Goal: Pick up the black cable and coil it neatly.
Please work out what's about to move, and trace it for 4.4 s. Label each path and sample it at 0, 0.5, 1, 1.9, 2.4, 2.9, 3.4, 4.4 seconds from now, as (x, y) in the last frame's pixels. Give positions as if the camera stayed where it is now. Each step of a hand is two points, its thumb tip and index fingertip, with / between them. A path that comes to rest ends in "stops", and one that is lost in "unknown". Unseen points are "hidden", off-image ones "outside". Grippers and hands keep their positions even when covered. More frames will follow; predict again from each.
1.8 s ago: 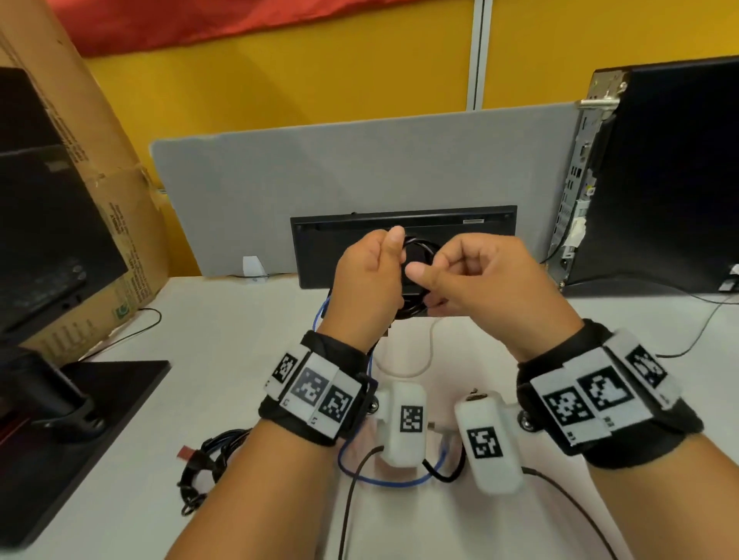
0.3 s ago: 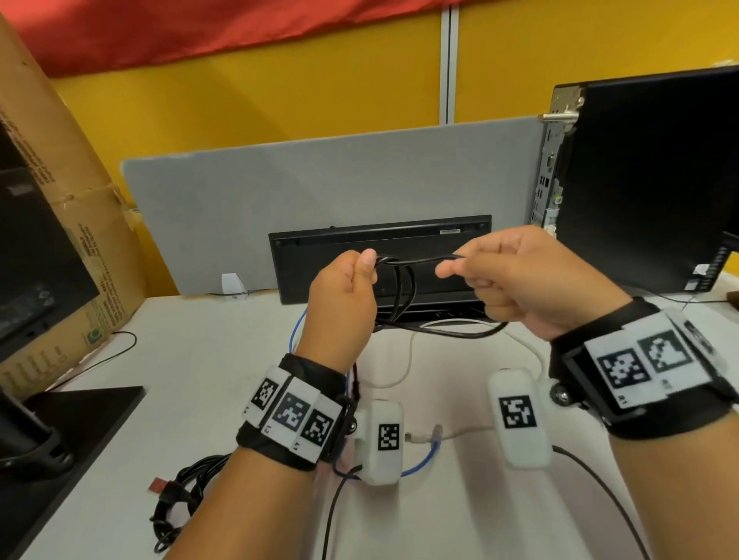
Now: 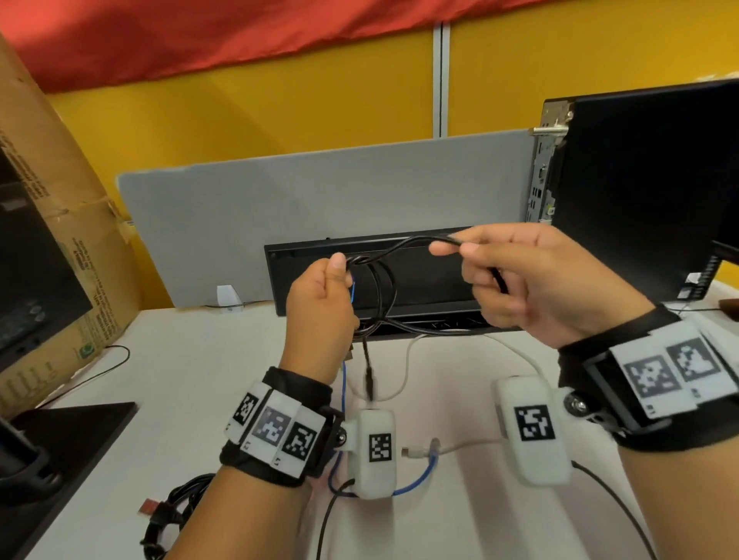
black cable: (383, 283) (377, 283) (386, 309) (395, 292) (414, 301) (403, 304) (406, 304) (404, 320)
left hand: (335, 251)/(349, 286) (327, 250)/(342, 287) (361, 270)/(360, 310) (401, 292)/(413, 302) (399, 271)/(428, 290) (374, 262)/(391, 296) (383, 264)/(409, 304) (374, 274)/(401, 305)
right hand: (464, 253)/(436, 254) (482, 221)/(474, 221) (502, 229)/(482, 227) (404, 311)/(409, 325) (424, 268)/(422, 264) (430, 266)/(418, 253) (426, 284)/(414, 290) (417, 246)/(379, 270)

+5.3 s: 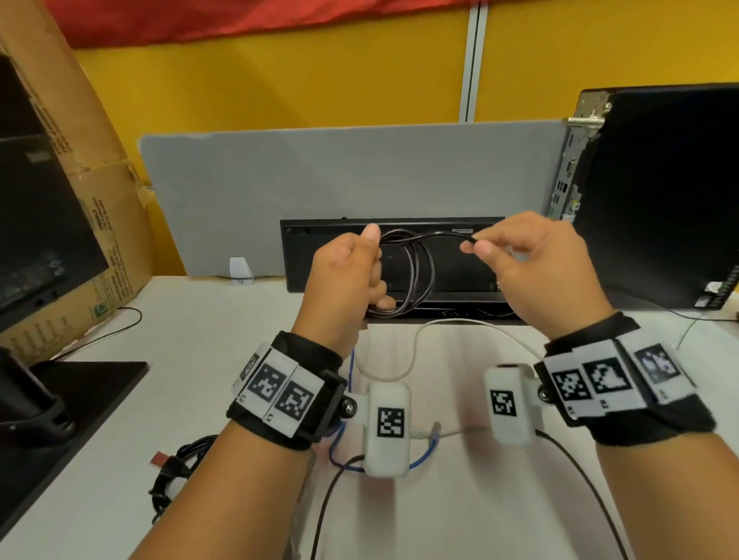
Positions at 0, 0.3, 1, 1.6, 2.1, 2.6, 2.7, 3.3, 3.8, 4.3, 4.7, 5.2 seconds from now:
black cable: (406, 271) (417, 258) (416, 259) (414, 259) (421, 262) (429, 260) (428, 263) (409, 253) (431, 242) (429, 240) (429, 249) (432, 254)
left hand: (370, 227)/(373, 261) (372, 221)/(384, 253) (380, 237)/(399, 261) (377, 237)/(392, 258) (376, 248)/(398, 270) (403, 266)/(409, 263) (401, 266)/(409, 263) (381, 259)/(391, 253) (401, 258)/(411, 247) (399, 255)/(395, 242) (395, 258)/(407, 251) (396, 254)/(408, 253)
right hand: (478, 242)/(462, 242) (444, 256)/(428, 259) (417, 262)/(403, 267) (415, 290)/(428, 309) (454, 267)/(432, 272) (464, 251)/(444, 231) (471, 252)/(444, 235) (456, 261)/(444, 247) (466, 255)/(448, 248) (446, 248)/(449, 227) (446, 249)/(438, 232) (419, 280)/(427, 244)

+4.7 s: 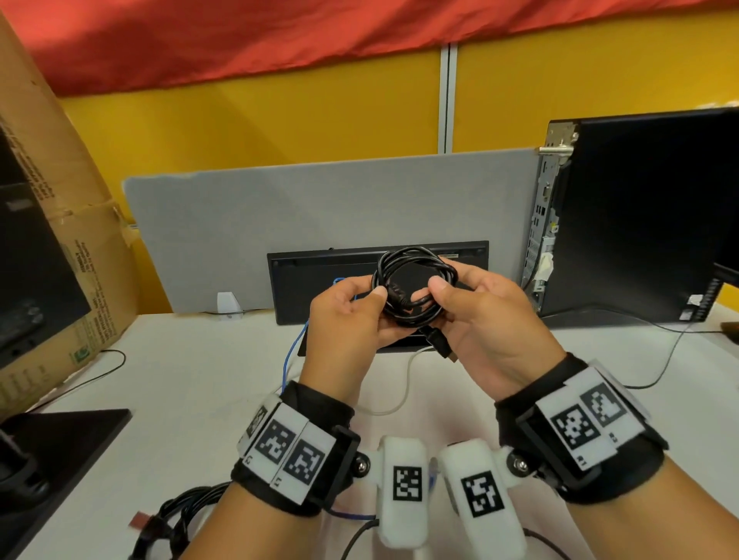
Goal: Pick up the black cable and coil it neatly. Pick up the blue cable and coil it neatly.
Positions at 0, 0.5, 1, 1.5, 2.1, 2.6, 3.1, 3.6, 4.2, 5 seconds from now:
black cable: (412, 284) (415, 290) (423, 297) (336, 358) (269, 545) (281, 538) stops
blue network cable: (289, 358) (289, 358) (289, 358) (289, 358) (309, 420) (333, 395) (458, 261) (501, 304) (592, 227) (582, 202)
left hand: (380, 291)/(393, 283) (382, 288)/(393, 286) (396, 286)/(405, 288) (319, 336)/(319, 337) (271, 494)/(258, 483) (372, 392)/(373, 346) (355, 276)/(353, 308) (594, 245)/(569, 261) (404, 196)/(396, 219) (500, 222)/(478, 249)
right hand: (431, 281)/(422, 263) (406, 313)/(412, 277) (422, 318)/(423, 278) (371, 351)/(368, 339) (359, 534)/(378, 533) (383, 366)/(393, 394) (695, 220)/(693, 245) (591, 232)/(589, 174) outside (690, 169)/(707, 217)

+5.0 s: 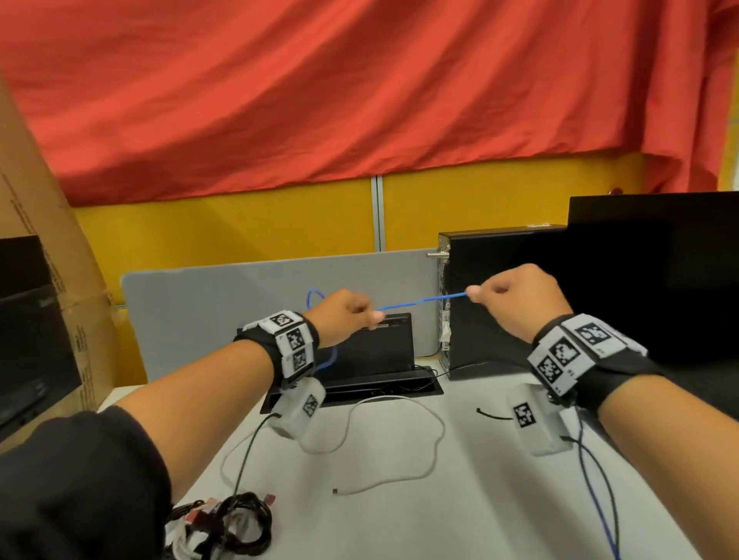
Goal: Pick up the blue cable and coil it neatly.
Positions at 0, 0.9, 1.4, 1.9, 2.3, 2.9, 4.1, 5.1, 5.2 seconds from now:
blue network cable: (421, 301) (415, 356) (442, 317) (422, 385) (417, 330) (411, 365) (401, 464) (317, 383) (327, 383)
left hand: (384, 312)/(372, 328) (419, 299)/(411, 320) (360, 313)/(352, 334) (373, 313)/(363, 333) (392, 327)/(387, 350) (401, 321)/(410, 303) (395, 417)/(424, 417) (346, 350)/(351, 331) (362, 360)/(374, 340)
right hand: (468, 285)/(479, 309) (419, 303)/(410, 305) (518, 307)/(511, 318) (485, 331)/(479, 322) (444, 319)/(450, 342) (427, 415)/(439, 446) (414, 410)/(418, 457) (382, 431)/(387, 467) (385, 401)/(389, 434)

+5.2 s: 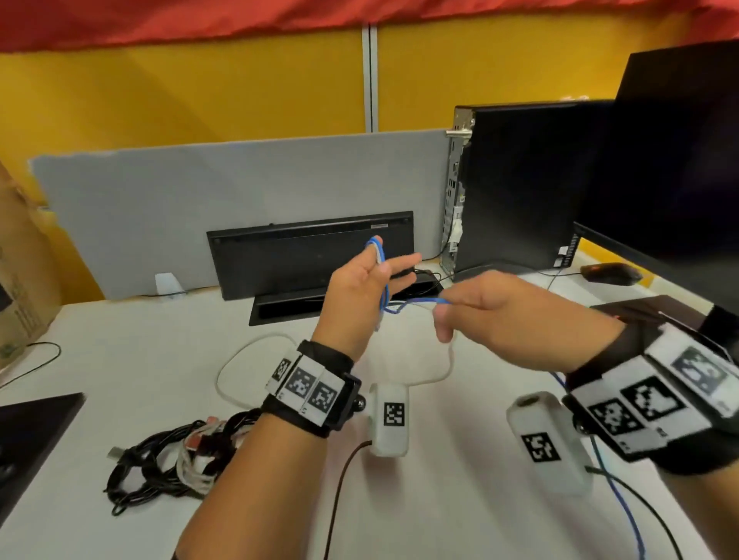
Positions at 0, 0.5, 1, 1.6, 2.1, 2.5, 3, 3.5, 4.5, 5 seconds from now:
blue network cable: (382, 283) (412, 270) (372, 268) (370, 270) (386, 275) (378, 272) (350, 266) (350, 269) (354, 262) (371, 268)
left hand: (385, 259)/(400, 233) (405, 257)/(433, 245) (358, 235)/(374, 221) (369, 251)/(385, 229) (382, 258)/(411, 247) (358, 248)/(394, 246) (339, 233)/(370, 232) (356, 260)/(373, 264) (355, 238)/(367, 226) (381, 269)/(385, 283)
right hand: (429, 306)/(440, 343) (419, 209)/(427, 230) (379, 324)/(383, 340) (409, 259)/(377, 273) (395, 238)/(391, 238) (422, 247)/(414, 255) (393, 318)/(388, 331) (390, 275)/(394, 298) (378, 336)/(383, 351) (387, 290)/(392, 288)

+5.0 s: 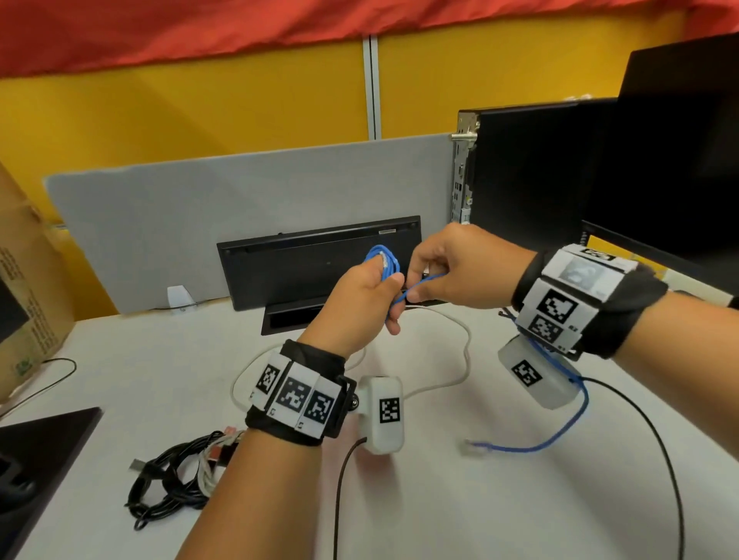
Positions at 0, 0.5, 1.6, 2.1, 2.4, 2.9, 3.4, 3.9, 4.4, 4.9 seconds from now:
blue network cable: (387, 271) (379, 275) (402, 298) (388, 291) (382, 286) (360, 278) (372, 271) (364, 265) (372, 265) (379, 266)
left hand: (397, 272)/(402, 285) (399, 284)/(397, 282) (389, 254)/(394, 296) (361, 249)/(373, 282) (355, 247)/(365, 279) (329, 239)/(347, 267) (331, 232)/(352, 258) (322, 230)/(347, 259) (331, 228)/(354, 261) (342, 234)/(361, 259)
right hand: (404, 293)/(409, 291) (455, 250)/(444, 264) (408, 274)/(399, 283) (378, 279)/(386, 254) (387, 232)/(389, 252) (406, 233)/(397, 250) (405, 248)/(394, 246) (379, 261)/(369, 274) (371, 289)/(384, 282) (417, 268)/(416, 282)

